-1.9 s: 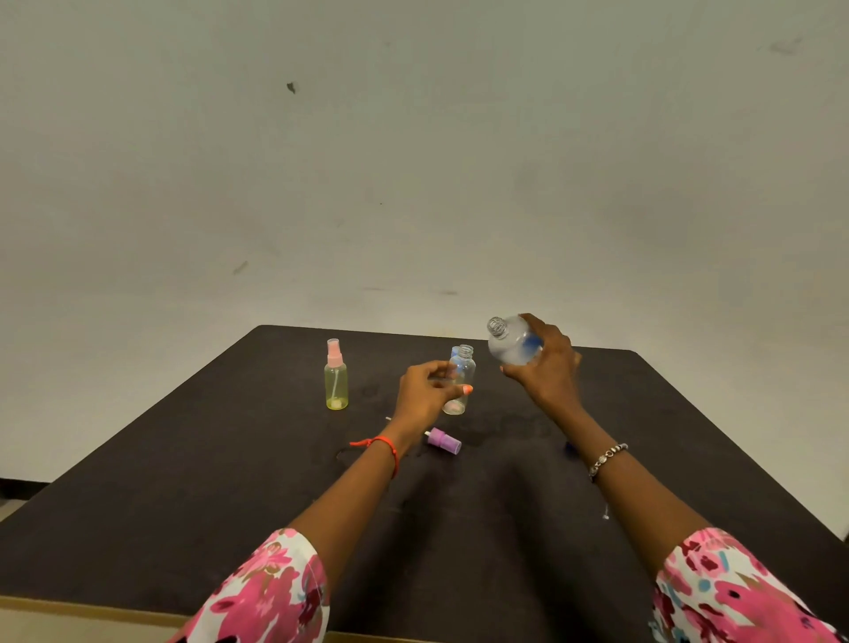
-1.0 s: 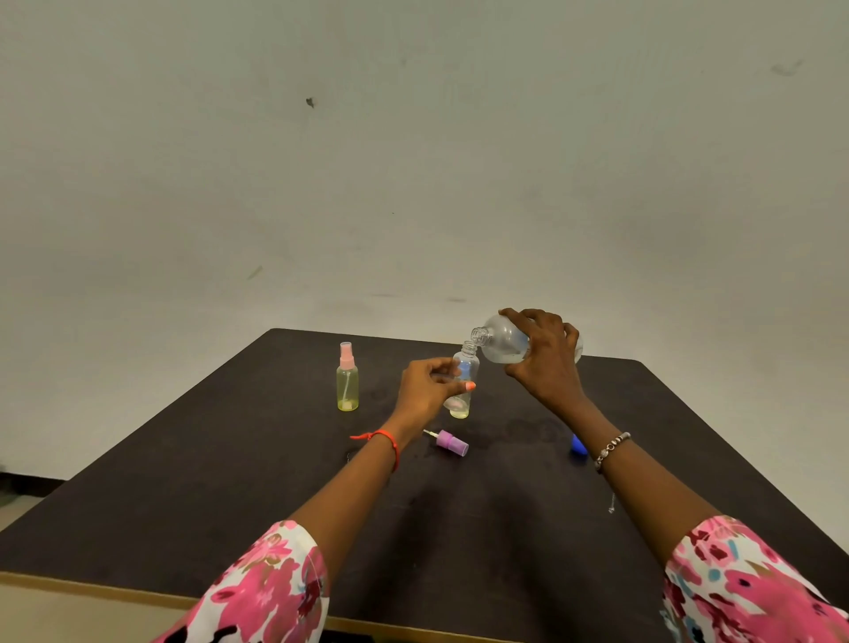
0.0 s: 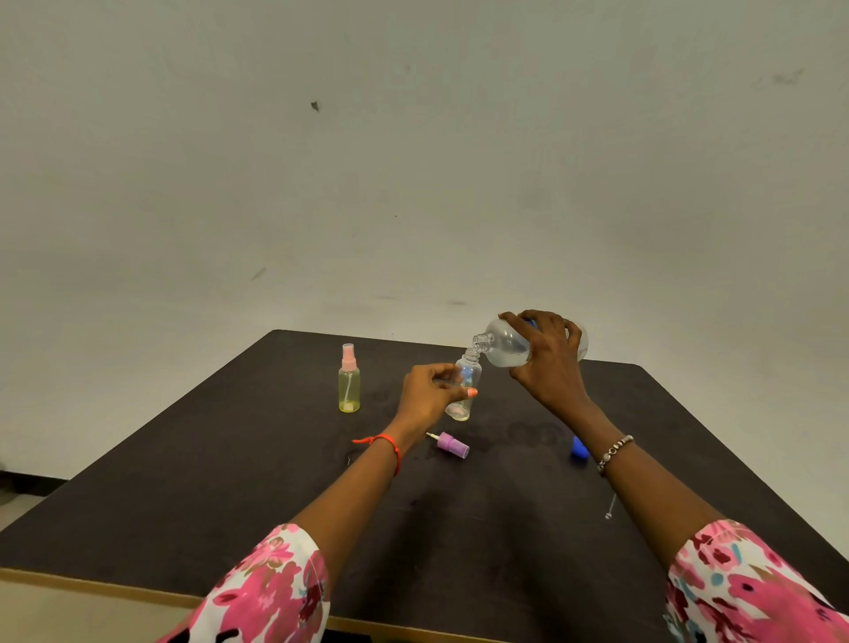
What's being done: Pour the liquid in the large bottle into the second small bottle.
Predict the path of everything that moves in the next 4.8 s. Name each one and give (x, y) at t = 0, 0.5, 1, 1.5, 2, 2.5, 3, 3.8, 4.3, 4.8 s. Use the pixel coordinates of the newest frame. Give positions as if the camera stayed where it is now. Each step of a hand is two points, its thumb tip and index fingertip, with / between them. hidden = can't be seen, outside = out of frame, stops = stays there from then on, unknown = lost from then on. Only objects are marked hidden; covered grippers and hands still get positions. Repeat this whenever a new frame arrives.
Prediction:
small clear bottle: (464, 386) (467, 386) (468, 387) (467, 388) (468, 389) (469, 391) (469, 393) (469, 400) stops
left hand: (473, 393)/(458, 369) (475, 395)/(460, 371) (477, 397)/(462, 372) (476, 398)/(461, 373) (477, 399)/(462, 374) (478, 398)/(461, 373) (479, 400)/(462, 375) (481, 405)/(465, 380) stops

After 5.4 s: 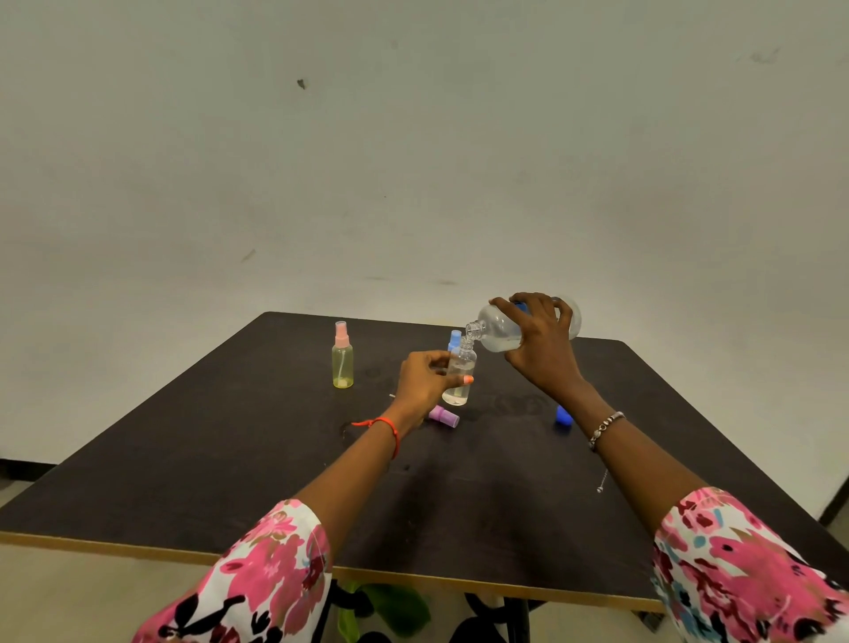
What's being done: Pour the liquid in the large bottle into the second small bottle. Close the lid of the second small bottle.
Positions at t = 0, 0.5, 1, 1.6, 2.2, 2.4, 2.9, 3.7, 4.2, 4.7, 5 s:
large clear bottle with blue label: (520, 323) (520, 325) (520, 326) (518, 326) (516, 330) (506, 326) (519, 362) (514, 370) stops
small clear bottle: (459, 374) (459, 376) (459, 377) (458, 377) (458, 374) (458, 374) (452, 377) (418, 364) (415, 363) (425, 363) (432, 366)
purple spray cap: (444, 416) (444, 416) (444, 416) (444, 416) (444, 416) (444, 416) (444, 416) (443, 417) (464, 372) (481, 296) (482, 289)
left hand: (470, 379)/(457, 358) (468, 380)/(458, 360) (470, 382)/(454, 360) (468, 383)/(453, 360) (469, 380)/(454, 357) (469, 381)/(455, 359) (460, 385)/(447, 363) (428, 371)/(414, 353) (423, 371)/(410, 352) (434, 370)/(419, 349) (439, 373)/(425, 351)
right hand: (505, 343)/(497, 302) (507, 345)/(496, 305) (506, 346)/(497, 304) (505, 347)/(496, 304) (500, 350)/(495, 304) (490, 351)/(504, 301) (504, 357)/(535, 335) (431, 416)/(445, 403) (457, 373)/(459, 370) (482, 299)/(466, 289) (485, 291)/(468, 281)

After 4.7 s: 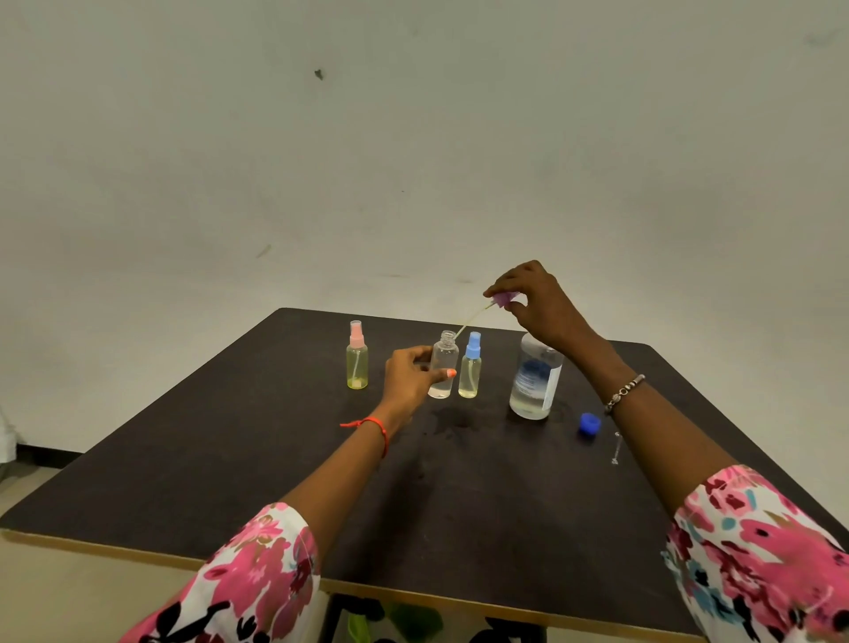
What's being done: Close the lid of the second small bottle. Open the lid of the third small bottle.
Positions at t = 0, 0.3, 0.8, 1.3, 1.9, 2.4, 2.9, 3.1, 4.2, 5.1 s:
small clear bottle: (443, 366) (450, 369) (459, 373) (464, 376) (463, 374) (462, 372) (460, 371) (456, 371) (411, 356) (408, 355)
purple spray cap: (504, 297) (506, 290) (479, 324) (476, 337) (472, 332) (472, 328) (467, 329) (463, 329) (420, 325) (411, 328)
left hand: (452, 373)/(437, 350) (458, 377)/(442, 353) (469, 378)/(451, 354) (472, 382)/(456, 356) (471, 382)/(459, 357) (472, 378)/(462, 356) (472, 376)/(461, 356) (467, 376)/(457, 356) (391, 392)/(381, 366) (385, 391)/(377, 381)
right hand: (505, 300)/(488, 289) (509, 292)/(490, 281) (488, 322)/(462, 318) (472, 335)/(457, 317) (463, 343)/(461, 322) (455, 343)/(465, 322) (451, 343)/(460, 341) (453, 344)/(460, 340) (406, 352)/(418, 354) (396, 337)/(419, 324)

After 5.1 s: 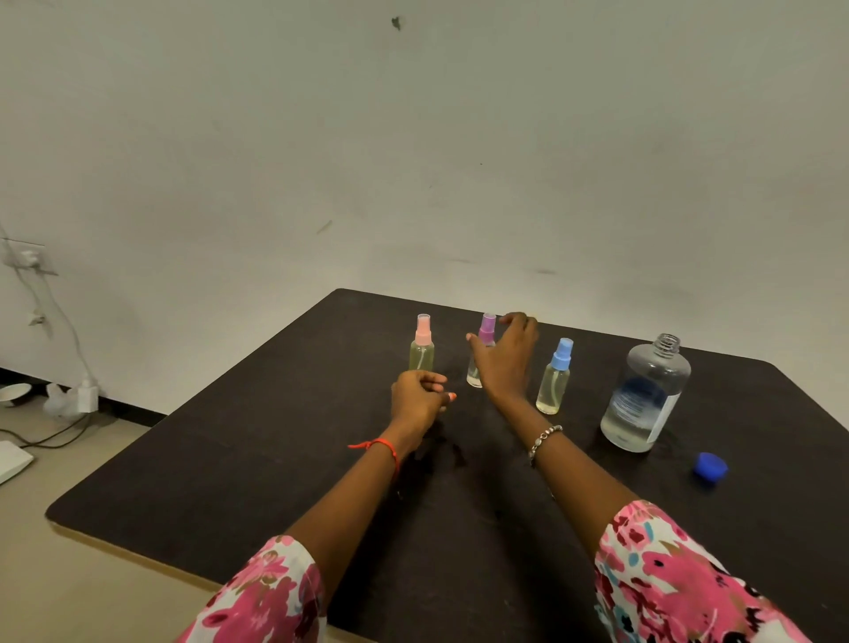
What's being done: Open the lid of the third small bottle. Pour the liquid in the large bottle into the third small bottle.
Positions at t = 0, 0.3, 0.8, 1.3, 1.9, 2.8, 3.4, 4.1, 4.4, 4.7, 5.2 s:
large clear bottle with blue label: (646, 395) (646, 395) (646, 395) (646, 395) (646, 395) (646, 395) (646, 395) (646, 395) (646, 395) (646, 394) (652, 330)
small yellowish bottle: (421, 361) (419, 367) (435, 367) (493, 379) (523, 394) (511, 395) (446, 384) (476, 384) (486, 393) (490, 393) (531, 389)
pink spray cap: (423, 329) (422, 329) (438, 327) (507, 334) (541, 346) (544, 352) (547, 414) (530, 458) stops
left hand: (452, 398)/(442, 383) (429, 389)/(403, 365) (450, 372)/(434, 354) (517, 389)/(496, 362) (539, 407)/(538, 381) (526, 412)/(519, 380) (462, 396)/(446, 379) (494, 397)/(476, 374) (506, 405)/(487, 381) (510, 403)/(492, 380) (549, 409)/(525, 370)
right hand: (468, 335)/(496, 322) (415, 343)/(431, 327) (428, 337)/(437, 342) (493, 344)/(502, 352) (542, 356)/(532, 334) (528, 372)/(524, 328) (532, 419)/(532, 403) (575, 389)/(582, 387) (627, 376)/(708, 368) (616, 378)/(672, 365) (614, 356)/(667, 300)

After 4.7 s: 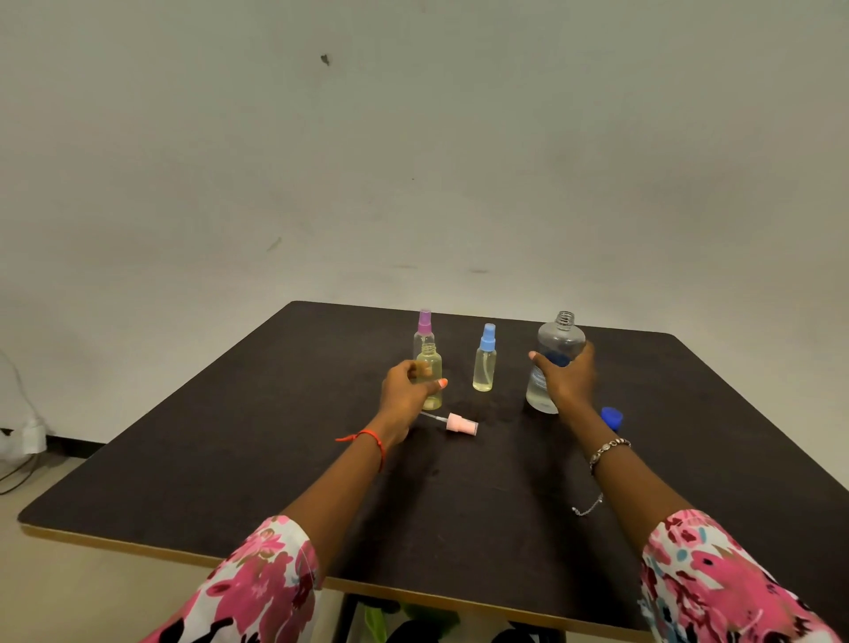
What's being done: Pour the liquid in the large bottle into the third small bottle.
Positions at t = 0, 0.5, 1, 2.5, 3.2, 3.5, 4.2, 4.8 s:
large clear bottle with blue label: (556, 363) (545, 308) (546, 318) stops
small yellowish bottle: (428, 377) (461, 368) (470, 361) (469, 364) (471, 367) stops
left hand: (444, 382)/(429, 365) (473, 381)/(454, 353) (483, 373)/(461, 346) (482, 377)/(462, 349) (482, 379)/(463, 352) stops
right hand: (531, 353)/(576, 338) (520, 332)/(556, 283) (523, 345)/(529, 289) (526, 341)/(519, 294) stops

